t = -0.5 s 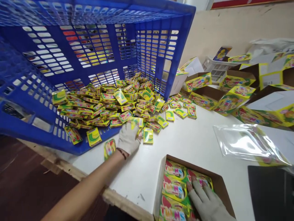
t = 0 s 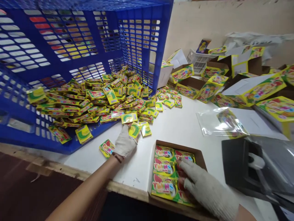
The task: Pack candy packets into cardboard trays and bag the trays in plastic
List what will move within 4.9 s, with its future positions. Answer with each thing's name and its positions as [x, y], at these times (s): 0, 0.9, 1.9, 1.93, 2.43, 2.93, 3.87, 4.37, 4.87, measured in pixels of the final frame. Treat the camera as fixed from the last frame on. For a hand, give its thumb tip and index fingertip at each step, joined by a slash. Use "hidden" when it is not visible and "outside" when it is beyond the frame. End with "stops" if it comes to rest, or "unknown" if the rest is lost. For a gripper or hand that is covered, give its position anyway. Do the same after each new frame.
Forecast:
yellow-green candy packet: [134, 130] [188, 160] hidden hidden hidden hidden hidden hidden hidden
yellow-green candy packet: [107, 148] [115, 151] [161, 150] [161, 150] hidden hidden hidden hidden hidden
yellow-green candy packet: [129, 118] [129, 118] [133, 120] [132, 120] [177, 164] [170, 187] [165, 185] stops
yellow-green candy packet: [145, 129] [145, 129] [145, 129] [145, 129] [145, 129] [145, 129] [173, 144] [176, 154] hidden
yellow-green candy packet: hidden hidden hidden hidden [132, 127] [132, 127] [132, 127] [132, 127] [159, 140]
left hand: [138, 135]/[133, 124] [109, 156]/[115, 149] [136, 124]/[131, 120] [136, 124]/[131, 121] [174, 161]/[177, 154] [169, 177]/[163, 179] [169, 137]/[169, 136] unknown
right hand: [184, 176]/[176, 164] [167, 160]/[167, 165] [171, 151]/[167, 147] [170, 152]/[167, 148] [186, 153]/[181, 136] [195, 185]/[192, 186] [188, 151]/[184, 143] [188, 164]/[187, 164] [190, 152]/[186, 141]

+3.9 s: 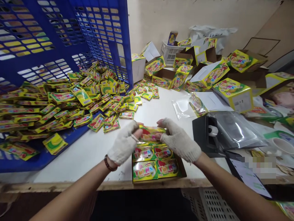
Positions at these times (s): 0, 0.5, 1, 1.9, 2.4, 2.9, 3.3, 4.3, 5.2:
yellow-green candy packet: [151, 133] [157, 142] hidden hidden hidden hidden hidden hidden hidden
yellow-green candy packet: [111, 126] [111, 126] [141, 132] [144, 142] hidden hidden hidden hidden hidden
yellow-green candy packet: hidden hidden [112, 128] [112, 128] [112, 128] [116, 143] [120, 150] [147, 169] [145, 170]
yellow-green candy packet: [127, 115] [127, 115] [127, 115] [127, 115] [127, 115] [127, 117] [129, 118] [164, 123] [166, 151]
right hand: [160, 135]/[157, 129] [165, 147]/[164, 147] [162, 136]/[159, 127] [169, 135]/[165, 132] [163, 128]/[163, 132] [132, 119]/[132, 118] [131, 120]/[130, 119] [168, 127]/[166, 120] unknown

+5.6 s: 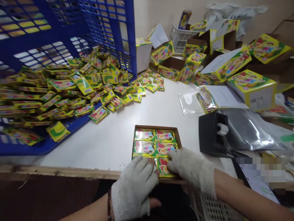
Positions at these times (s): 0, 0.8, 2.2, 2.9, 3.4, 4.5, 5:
yellow-green candy packet: [99, 114] [107, 123] [148, 148] [145, 149] [145, 149] hidden hidden
yellow-green candy packet: [117, 103] [122, 110] [165, 149] [169, 150] [169, 150] hidden hidden
yellow-green candy packet: hidden [108, 106] [108, 106] [105, 107] [117, 127] [148, 135] [148, 134]
yellow-green candy packet: hidden hidden hidden [126, 99] [140, 113] [164, 135] [163, 134]
left hand: [162, 207]/[160, 174] [103, 127]/[103, 123] [144, 155]/[150, 152] [117, 115]/[123, 108] [114, 120]/[115, 115] [149, 147]/[151, 137] [153, 140]/[148, 136]
right hand: [175, 168]/[174, 169] [128, 110]/[127, 108] [170, 149]/[163, 147] [130, 104]/[127, 104] [144, 109]/[143, 105] [161, 143]/[158, 125] [158, 144]/[155, 126]

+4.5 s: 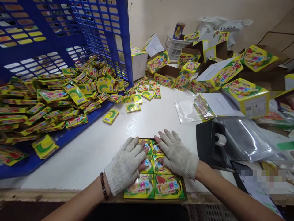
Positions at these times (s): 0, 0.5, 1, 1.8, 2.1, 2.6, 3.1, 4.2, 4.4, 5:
yellow-green candy packet: [111, 116] [111, 116] [112, 114] [118, 126] [143, 180] [143, 185] [135, 181] hidden hidden hidden
yellow-green candy packet: [133, 107] [133, 107] [129, 109] [150, 123] [176, 174] [167, 187] hidden hidden hidden hidden
yellow-green candy packet: hidden hidden hidden hidden hidden hidden hidden [127, 135] [129, 140] [124, 129]
yellow-green candy packet: hidden hidden hidden hidden hidden hidden [145, 95] [145, 95] [146, 95] [147, 106]
left hand: [145, 163]/[147, 151] [148, 156]/[143, 151] [113, 117]/[111, 112] [119, 133]/[118, 122] [143, 189]/[148, 165] [139, 202]/[151, 194] [128, 148]/[132, 134] [122, 123]/[124, 121] [122, 137]/[132, 131] [125, 130]/[121, 120]
right hand: [157, 157]/[155, 137] [154, 159]/[151, 138] [131, 112]/[127, 105] [154, 126]/[152, 118] [183, 174]/[168, 156] [163, 205]/[156, 170] [165, 162]/[156, 147] [144, 112]/[143, 107] [144, 109]/[145, 105] [153, 108]/[150, 105]

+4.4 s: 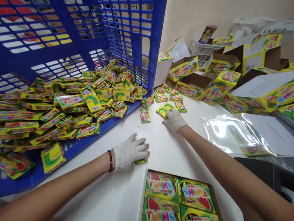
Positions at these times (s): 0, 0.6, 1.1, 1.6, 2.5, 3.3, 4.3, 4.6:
yellow-green candy packet: [141, 157] [136, 142] [134, 139] [167, 212] [166, 219] hidden [161, 217] [161, 217]
yellow-green candy packet: [170, 109] [170, 122] [170, 136] outside outside hidden outside outside
yellow-green candy packet: [145, 115] [145, 115] [145, 115] [145, 115] [145, 115] [149, 122] [135, 149] [133, 144]
yellow-green candy packet: hidden [178, 110] [178, 110] [178, 110] [178, 110] [173, 112] [175, 130] [179, 134]
left hand: [136, 159]/[149, 153] [139, 148]/[135, 135] [138, 146]/[136, 135] outside/[181, 217] outside/[175, 211] [146, 123]/[150, 121] [133, 143]/[142, 144] [129, 149]/[132, 137]
right hand: [162, 123]/[165, 117] [175, 123]/[171, 119] [168, 136]/[167, 128] outside/[187, 199] [189, 219]/[174, 193] [172, 110]/[173, 108] [175, 138]/[177, 129] [181, 143]/[178, 127]

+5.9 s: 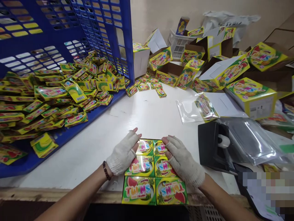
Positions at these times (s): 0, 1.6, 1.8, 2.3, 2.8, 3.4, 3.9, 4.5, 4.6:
clear plastic sheet: [197, 109] [162, 169] [154, 161] [152, 168] [148, 167] [152, 167] [149, 165] [145, 163] [145, 163]
left hand: [137, 142]/[141, 134] [143, 140]/[144, 127] [134, 133]/[134, 127] [137, 132]/[135, 134] [132, 142]/[133, 138] [137, 136]/[137, 141] [161, 147]/[161, 146] [179, 179]/[179, 151] [180, 180]/[179, 150]
right hand: [167, 151]/[160, 139] [176, 139]/[169, 136] [166, 138]/[162, 136] [152, 134]/[153, 138] [179, 144]/[176, 140] [171, 139]/[170, 143] [173, 143]/[168, 136] [228, 183]/[218, 176] [251, 175]/[239, 170]

